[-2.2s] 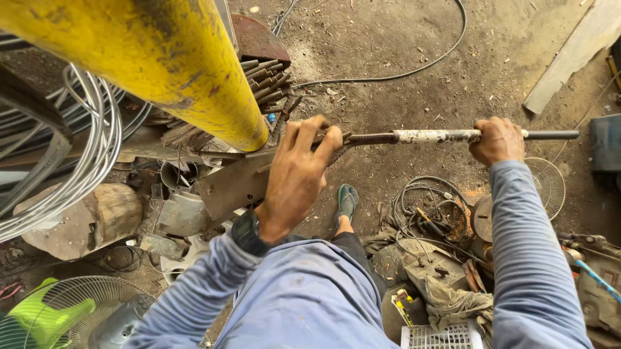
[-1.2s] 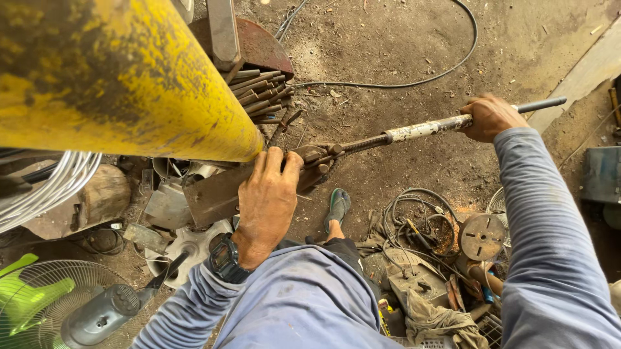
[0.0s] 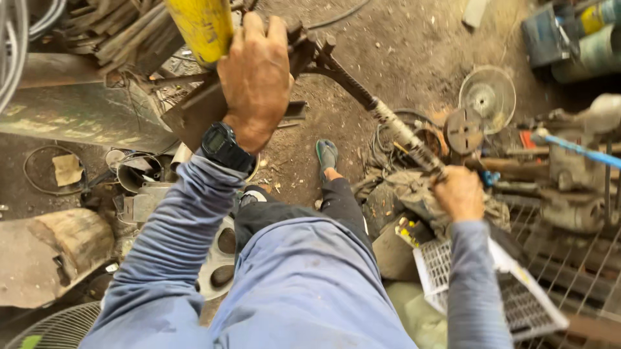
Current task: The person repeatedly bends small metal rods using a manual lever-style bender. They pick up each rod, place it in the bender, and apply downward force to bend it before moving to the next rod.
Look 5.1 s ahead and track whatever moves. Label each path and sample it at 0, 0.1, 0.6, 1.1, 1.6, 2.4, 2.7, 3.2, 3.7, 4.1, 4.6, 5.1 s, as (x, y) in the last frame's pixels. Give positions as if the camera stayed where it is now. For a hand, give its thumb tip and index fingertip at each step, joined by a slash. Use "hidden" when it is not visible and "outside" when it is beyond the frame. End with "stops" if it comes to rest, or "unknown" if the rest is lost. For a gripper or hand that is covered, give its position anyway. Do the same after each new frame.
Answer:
long bender lever with white sleeve: (408, 141) (374, 176) (390, 160) (418, 118) (410, 58) (395, 34) (386, 24) (384, 15) (378, 13) (378, 9) (400, 36) (418, 60)
short rusty metal rod: hidden hidden (285, 70) (302, 49) (312, 4) hidden hidden hidden (312, 55) (294, 51) (294, 58) (274, 58)
left hand: (272, 44)/(271, 39) (269, 44)/(270, 33) (270, 86)/(266, 73) (297, 70)/(296, 42) outside outside outside outside (341, 31)/(341, 4) (292, 57)/(293, 19) (287, 57)/(286, 27) (264, 35)/(266, 8)
right hand: (432, 176)/(436, 180) (391, 221)/(398, 226) (408, 193)/(416, 200) (442, 123)/(444, 122) (433, 52)/(438, 55) (415, 19)/(422, 24) (408, 11)/(409, 9) (403, 3)/(408, 4) outside outside (421, 26)/(428, 29) (453, 68)/(452, 71)

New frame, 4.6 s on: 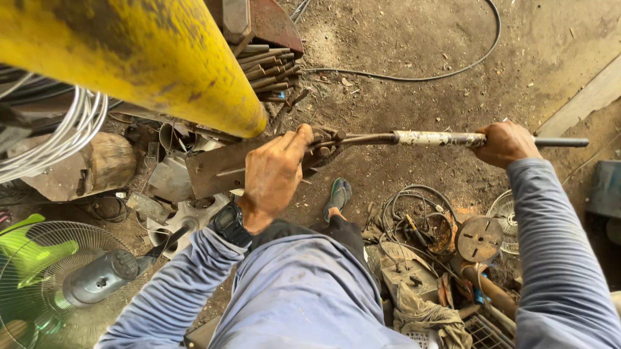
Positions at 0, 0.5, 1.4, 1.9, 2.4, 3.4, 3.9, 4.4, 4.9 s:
long bender lever with white sleeve: (451, 140) (451, 176) (365, 253) (389, 242) (430, 235) (450, 165) (449, 124) (448, 114) (447, 112)
short rusty metal rod: (303, 153) (286, 144) (313, 163) (326, 161) hidden hidden hidden hidden hidden
left hand: (298, 148)/(308, 126) (286, 121)/(294, 105) (292, 187)/(292, 178) (325, 194)/(331, 186) (256, 191)/(262, 186) (318, 146)/(337, 126) (313, 142)/(328, 105) (304, 143)/(316, 125) (306, 140)/(317, 125)
right hand: (475, 143)/(481, 149) (478, 205)/(477, 206) (362, 292)/(365, 298) (400, 283)/(403, 287) (444, 254)/(445, 266) (477, 175)/(475, 175) (474, 124)/(476, 127) (476, 113)/(480, 117) (470, 110)/(475, 112)

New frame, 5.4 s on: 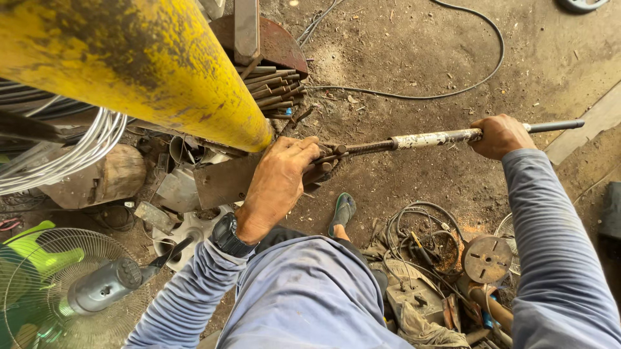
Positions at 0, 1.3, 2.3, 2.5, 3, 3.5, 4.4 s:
long bender lever with white sleeve: (447, 137) (448, 205) (348, 274) (392, 259) (451, 177) (446, 127) (447, 122)
short rusty metal rod: (316, 161) hidden (294, 162) (309, 162) (319, 142) (320, 147) (323, 154)
left hand: (303, 163)/(317, 149) (294, 145)/(306, 136) (274, 170)/(282, 154) (293, 174)/(301, 159) (319, 133)/(328, 108) (372, 154)/(383, 134) (313, 159)/(322, 132)
right hand: (477, 138)/(472, 137) (466, 236)/(471, 238) (344, 311)/(344, 322) (403, 292)/(404, 296) (477, 184)/(477, 189) (474, 125)/(477, 131) (475, 120)/(476, 122)

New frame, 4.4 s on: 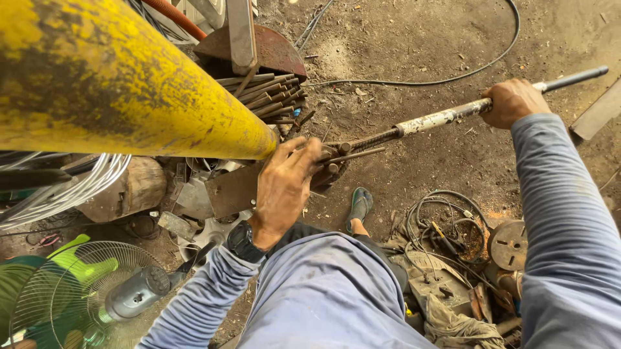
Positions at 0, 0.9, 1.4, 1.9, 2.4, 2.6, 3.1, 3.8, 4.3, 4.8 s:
long bender lever with white sleeve: (456, 113) (444, 227) (374, 266) (386, 260) (449, 234) (449, 225) (449, 222) (439, 212) (448, 214) (459, 196)
short rusty metal rod: (320, 163) (317, 160) (324, 171) (336, 169) (340, 160) (358, 234) hidden hidden hidden hidden
left hand: (311, 168)/(318, 141) (291, 149)/(297, 132) (282, 147)/(297, 129) (331, 207)/(340, 204) (350, 209)/(360, 203) (340, 234)/(353, 226) (296, 218)/(300, 210) (285, 106)/(275, 96) (324, 79)/(322, 51) (349, 156)/(377, 137)
right hand: (486, 110)/(488, 111) (462, 268)/(463, 276) (370, 316)/(376, 325) (390, 304)/(397, 313) (470, 256)/(472, 268) (473, 246)/(476, 259) (468, 240)/(478, 247) (458, 222)/(468, 228) (467, 225)/(476, 235) (485, 202)/(491, 216)

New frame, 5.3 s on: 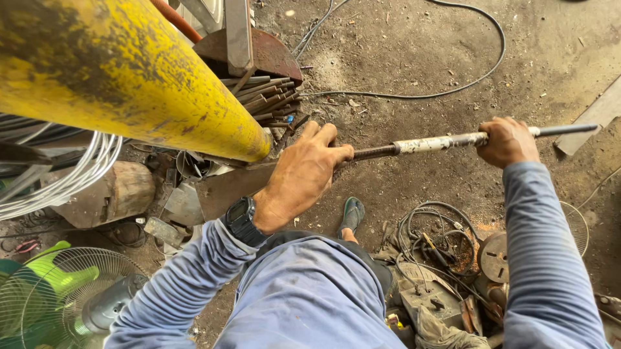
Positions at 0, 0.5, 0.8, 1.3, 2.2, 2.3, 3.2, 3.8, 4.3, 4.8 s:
long bender lever with white sleeve: (454, 141) (451, 133) (449, 134) (448, 138) (450, 143) (452, 139) (460, 185) (335, 281) (389, 267) (449, 190)
short rusty metal rod: (277, 164) (302, 168) (274, 183) (280, 182) (275, 189) (280, 181) (292, 170) (284, 167) (287, 171) (294, 143)
left hand: (331, 165)/(350, 154) (308, 149)/(317, 132) (288, 180)/(292, 156) (289, 177)/(294, 168) (286, 178)/(292, 169) (285, 176)/(291, 166) (280, 167)/(293, 160) (272, 163)/(278, 156) (266, 185)/(272, 170) (296, 146)/(303, 121)
right hand: (482, 141)/(485, 148) (478, 131)/(480, 134) (478, 131)/(479, 132) (478, 133)/(481, 141) (479, 145)/(476, 137) (479, 146)/(476, 139) (487, 209)/(482, 200) (322, 334)/(328, 341) (398, 295)/(402, 298) (474, 198)/(477, 209)

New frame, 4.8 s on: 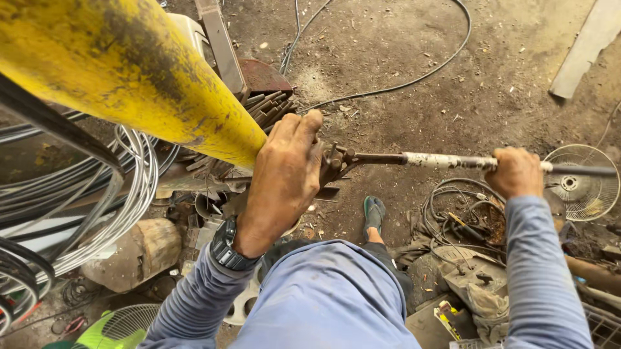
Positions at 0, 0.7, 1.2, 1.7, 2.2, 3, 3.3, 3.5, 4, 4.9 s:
long bender lever with white sleeve: (464, 162) (451, 119) (443, 107) (443, 107) (442, 104) (443, 105) (448, 112) (457, 114) (467, 195) (408, 259)
short rusty metal rod: (318, 145) hidden hidden (344, 170) (347, 162) (338, 158) (335, 162) (333, 161) (334, 161) (331, 177)
left hand: (321, 148)/(322, 122) (325, 143)/(323, 125) (337, 149)/(343, 130) (360, 177)/(371, 157) (383, 136)/(381, 129) (330, 165)/(329, 144) (324, 169)/(322, 147) (314, 168)/(316, 148) (300, 163)/(308, 138) (303, 193)/(297, 180)
right hand: (491, 162)/(497, 172) (480, 115)/(482, 114) (471, 101)/(474, 102) (469, 99)/(468, 98) (471, 90)/(474, 95) (472, 96)/(471, 99) (481, 105)/(476, 106) (491, 113)/(483, 110) (500, 222)/(501, 228) (418, 300)/(427, 311)

